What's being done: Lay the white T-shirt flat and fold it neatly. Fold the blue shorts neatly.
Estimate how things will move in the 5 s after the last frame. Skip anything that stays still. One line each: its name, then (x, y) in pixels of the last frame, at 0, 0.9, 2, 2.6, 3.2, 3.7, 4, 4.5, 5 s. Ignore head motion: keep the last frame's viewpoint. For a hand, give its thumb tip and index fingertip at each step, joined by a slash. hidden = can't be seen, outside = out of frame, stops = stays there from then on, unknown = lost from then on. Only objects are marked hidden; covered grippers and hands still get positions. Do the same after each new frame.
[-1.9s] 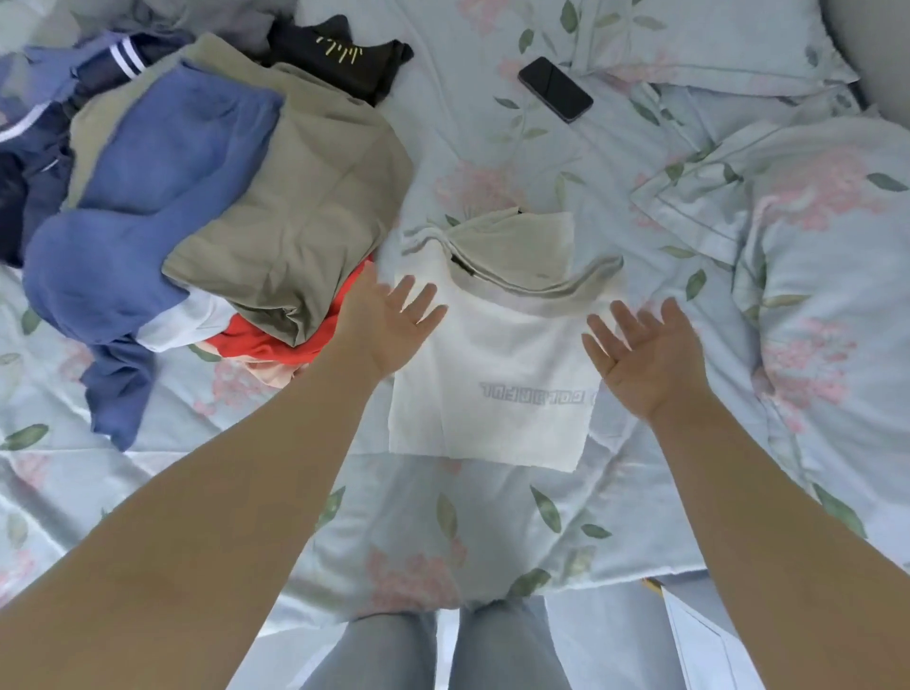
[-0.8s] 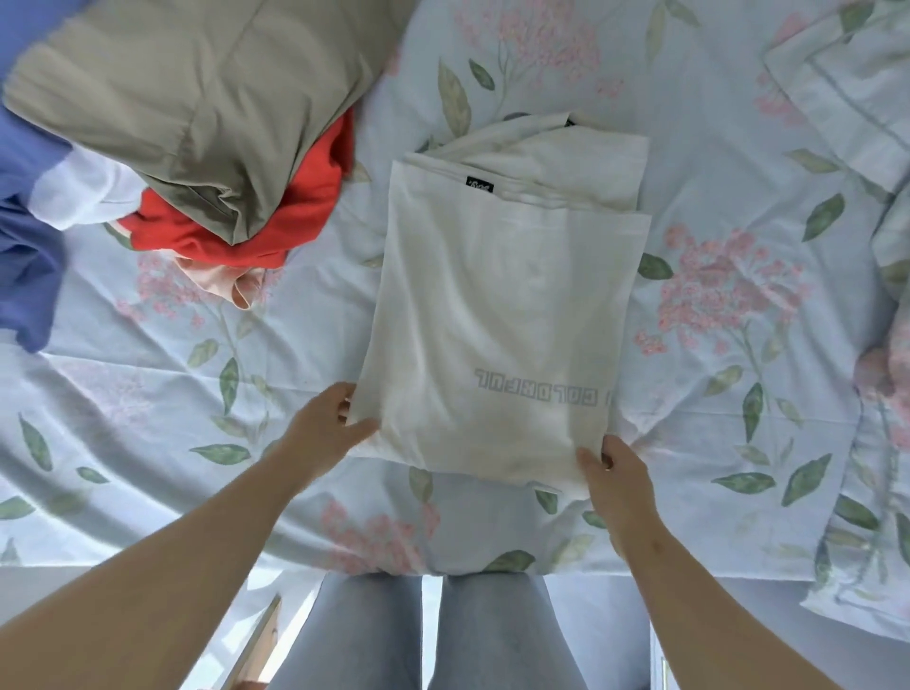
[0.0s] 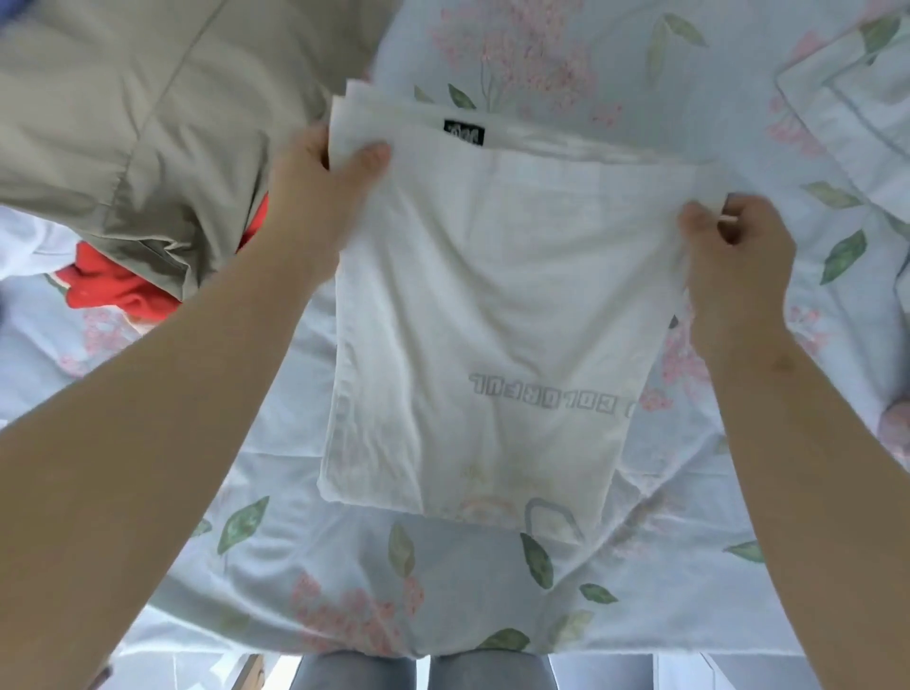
white T-shirt: (500, 313) (502, 306) (488, 411) (482, 402) (500, 399) (755, 332) (780, 324) stops
left hand: (384, 147)/(381, 138) (420, 283)/(419, 282) (359, 360)/(365, 378) (455, 389)/(443, 332) (423, 358)/(395, 361) (651, 315)/(609, 267) (580, 312)/(567, 265) (203, 290)/(194, 257) outside
right hand: (686, 204)/(698, 213) (594, 299)/(594, 293) (603, 375)/(607, 382) (519, 386)/(535, 332) (609, 377)/(623, 354) (887, 359)/outside (697, 351)/(740, 292) (330, 303)/(347, 237) (163, 290)/(189, 231)

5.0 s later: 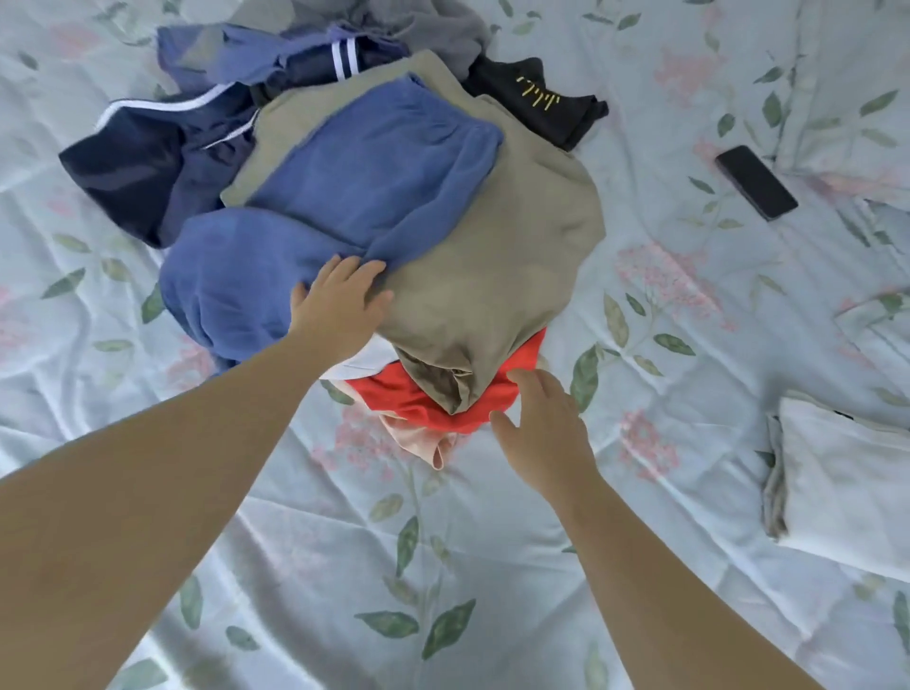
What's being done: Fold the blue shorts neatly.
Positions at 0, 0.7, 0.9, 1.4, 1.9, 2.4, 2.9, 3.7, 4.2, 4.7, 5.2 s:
blue shorts: (327, 213) (374, 501) (450, 674) outside outside outside outside hidden hidden hidden hidden
left hand: (385, 286)/(377, 257) (339, 403)/(370, 393) unknown
right hand: (498, 406)/(509, 368) (545, 548)/(566, 500) outside/(546, 624) outside outside outside outside unknown

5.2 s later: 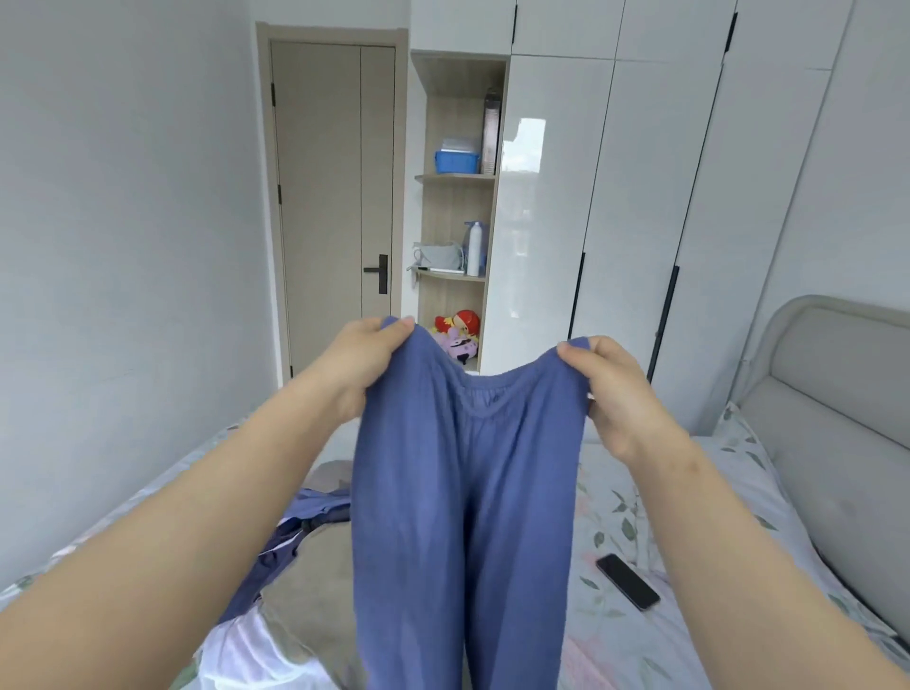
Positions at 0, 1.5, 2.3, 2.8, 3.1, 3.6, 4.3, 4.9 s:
blue shorts: (466, 512) (437, 554) (445, 554) (502, 495) (546, 509) (564, 561) (681, 426) (630, 624)
left hand: (413, 318)/(419, 337) (444, 412)/(460, 416) (425, 396)/(427, 394) (455, 292)/(474, 307) (471, 309)/(466, 325) (533, 414)/(502, 417) (620, 276)/(606, 260) (563, 352)/(555, 376)
right hand: (554, 344)/(563, 355) (472, 448)/(472, 421) (513, 435)/(538, 424) (597, 342)/(577, 343) (611, 336)/(600, 320) (646, 452)/(678, 460) (791, 262)/(800, 275) (744, 382)/(768, 408)

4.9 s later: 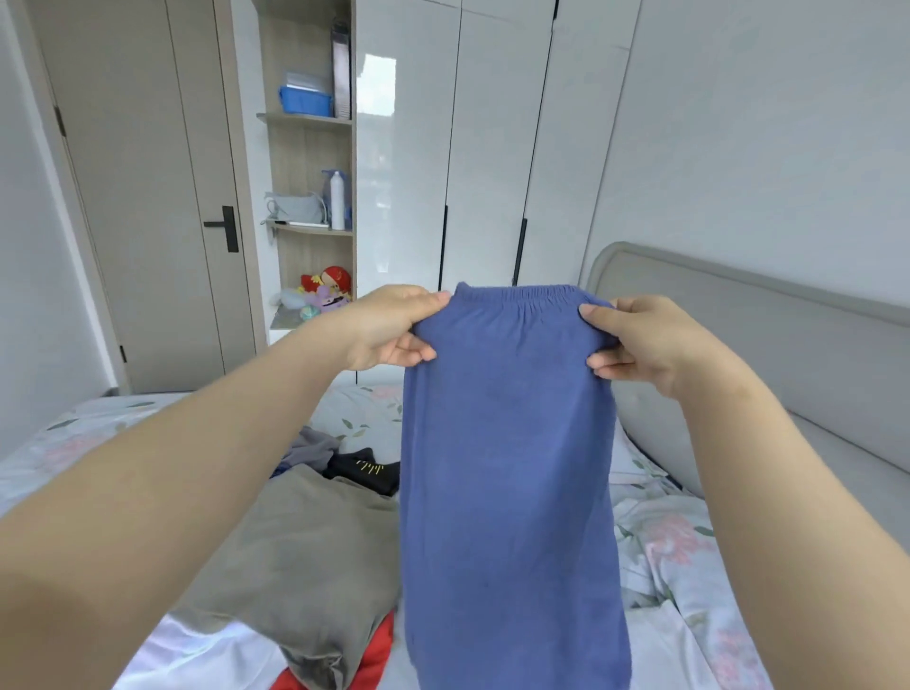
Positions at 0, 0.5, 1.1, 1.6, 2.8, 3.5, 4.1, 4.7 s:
blue shorts: (512, 484) (488, 462) (493, 679) outside (466, 689) (470, 686) (470, 686) outside
left hand: (449, 297)/(444, 317) (437, 244)/(431, 258) (413, 635)/(421, 574) outside (434, 635)/(401, 615) outside/(442, 684) outside outside
right hand: (574, 307)/(588, 324) (588, 276)/(587, 291) (561, 608)/(577, 623) outside (496, 631)/(506, 625) outside outside outside

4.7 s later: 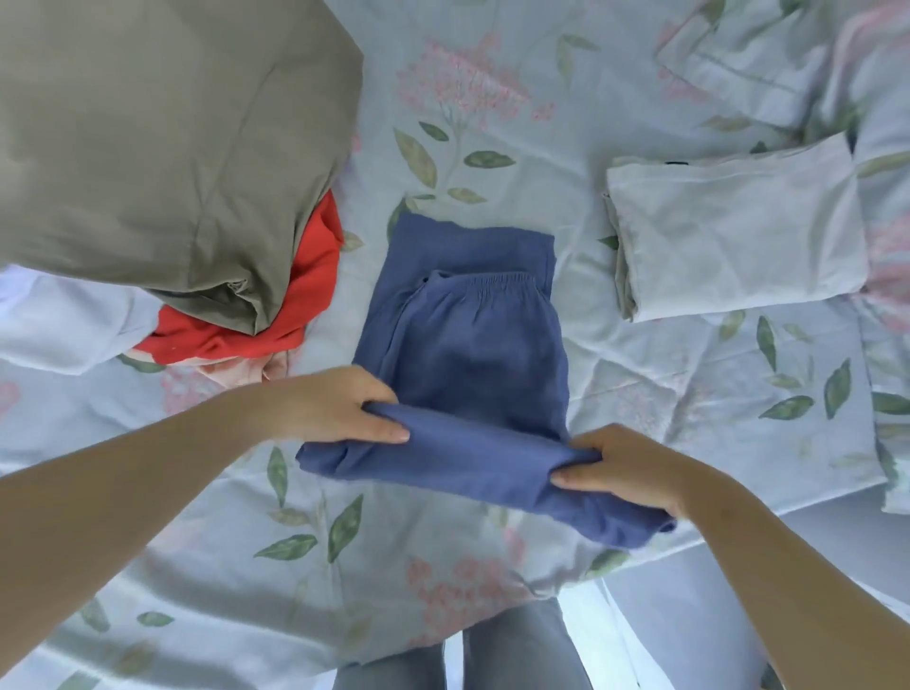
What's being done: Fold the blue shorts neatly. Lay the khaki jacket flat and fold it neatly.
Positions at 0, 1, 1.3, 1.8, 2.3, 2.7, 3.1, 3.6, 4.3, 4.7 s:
blue shorts: (469, 384) (480, 308) (544, 270) (729, 239) (748, 231) stops
khaki jacket: (164, 149) (164, 149) (164, 149) (164, 149) (164, 149) (164, 149) (164, 149) (108, 109) outside outside
left hand: (407, 432)/(376, 436) (450, 289)/(409, 280) (523, 226)/(498, 215) (656, 245)/(613, 202) (559, 264)/(548, 216) (266, 339)/(254, 294) (95, 381)/(82, 336) outside/(0, 323) unknown
right hand: (550, 476)/(565, 490) (522, 312)/(549, 302) (606, 252)/(616, 247) (797, 242)/(841, 195) (618, 251)/(639, 207) (333, 312)/(347, 263) (164, 313)/(176, 256) (166, 234)/(160, 237) unknown

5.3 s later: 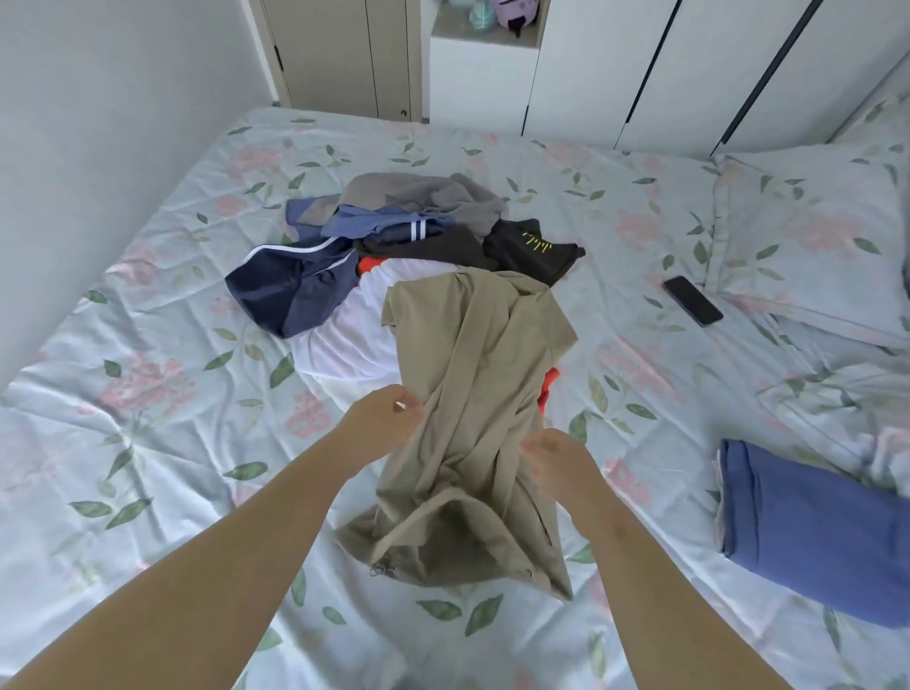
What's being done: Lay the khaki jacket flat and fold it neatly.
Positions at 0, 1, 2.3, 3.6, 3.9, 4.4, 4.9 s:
khaki jacket: (466, 427) (471, 409) (545, 472) (413, 417) (484, 416) (417, 340) (435, 388)
left hand: (420, 405)/(421, 408) (424, 345)/(422, 342) (449, 330)/(451, 328) (427, 159)/(448, 165) (485, 380)/(482, 294) (412, 43)/(444, 54) (438, 183)/(459, 195)
right hand: (523, 440)/(524, 451) (512, 406)/(505, 404) (598, 364)/(621, 364) (509, 252)/(483, 247) (531, 213)/(498, 196) (494, 287)/(511, 213) (505, 205)/(484, 210)

